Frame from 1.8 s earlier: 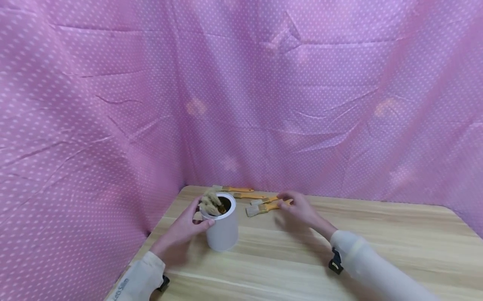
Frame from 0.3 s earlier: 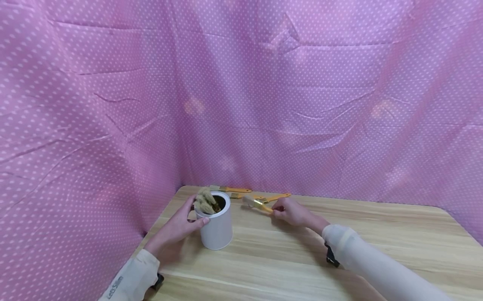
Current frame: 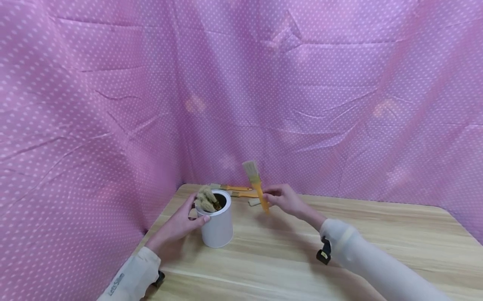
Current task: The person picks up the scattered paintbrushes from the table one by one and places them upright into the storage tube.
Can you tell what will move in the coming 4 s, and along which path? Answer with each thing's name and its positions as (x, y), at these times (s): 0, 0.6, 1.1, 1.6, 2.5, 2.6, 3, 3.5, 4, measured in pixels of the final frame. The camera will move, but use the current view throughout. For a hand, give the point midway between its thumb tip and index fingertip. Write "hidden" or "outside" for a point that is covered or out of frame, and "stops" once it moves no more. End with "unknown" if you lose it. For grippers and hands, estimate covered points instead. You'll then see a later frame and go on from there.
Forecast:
wide orange-handled paintbrush: (257, 186) (232, 164) (220, 189) (219, 198) hidden hidden hidden hidden hidden
right hand: (259, 196) (228, 176) (219, 190) (238, 187) (269, 199) (269, 200) (269, 203) (268, 206) (262, 201)

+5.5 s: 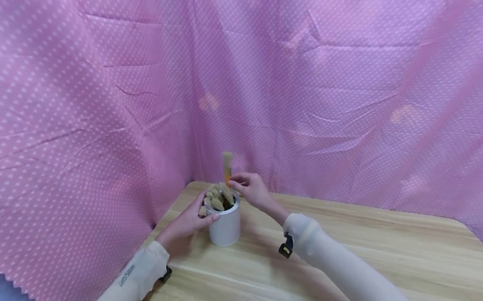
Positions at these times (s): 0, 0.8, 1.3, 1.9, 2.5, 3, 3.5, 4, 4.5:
white storage tube: (224, 222) (224, 222) (210, 214) stops
orange-handled paintbrush: (228, 174) (220, 188) hidden hidden hidden hidden hidden hidden hidden
orange-handled paintbrush: (251, 194) (251, 194) (251, 194) (248, 194) (249, 194) (248, 189) (234, 172) (218, 165) (214, 179)
left hand: (213, 200) (213, 203) (196, 193) (192, 191) unknown
right hand: (226, 182) (252, 188) (257, 192) (252, 196) (253, 200) (251, 196) (232, 183) (213, 176) (209, 185)

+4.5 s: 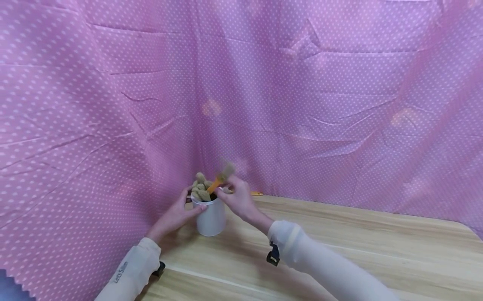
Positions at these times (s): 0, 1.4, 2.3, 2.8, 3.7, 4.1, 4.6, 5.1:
white storage tube: (211, 215) (213, 214) (231, 219) (254, 223) (284, 228) (292, 229) (297, 231) (297, 231)
left hand: (198, 195) (201, 195) (202, 196) (209, 198) (239, 194) (251, 193) (255, 197) (246, 208)
right hand: (213, 187) (214, 198) (233, 201) (256, 206) (287, 211) (295, 212) (300, 213) (301, 213)

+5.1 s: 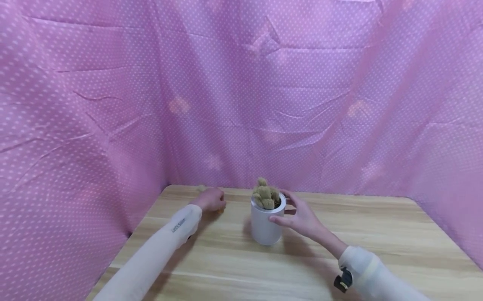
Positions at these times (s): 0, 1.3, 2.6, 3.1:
orange-handled paintbrush: (211, 197) (222, 188) (272, 143) (280, 157)
left hand: (221, 204) (215, 195) (262, 152) (269, 163)

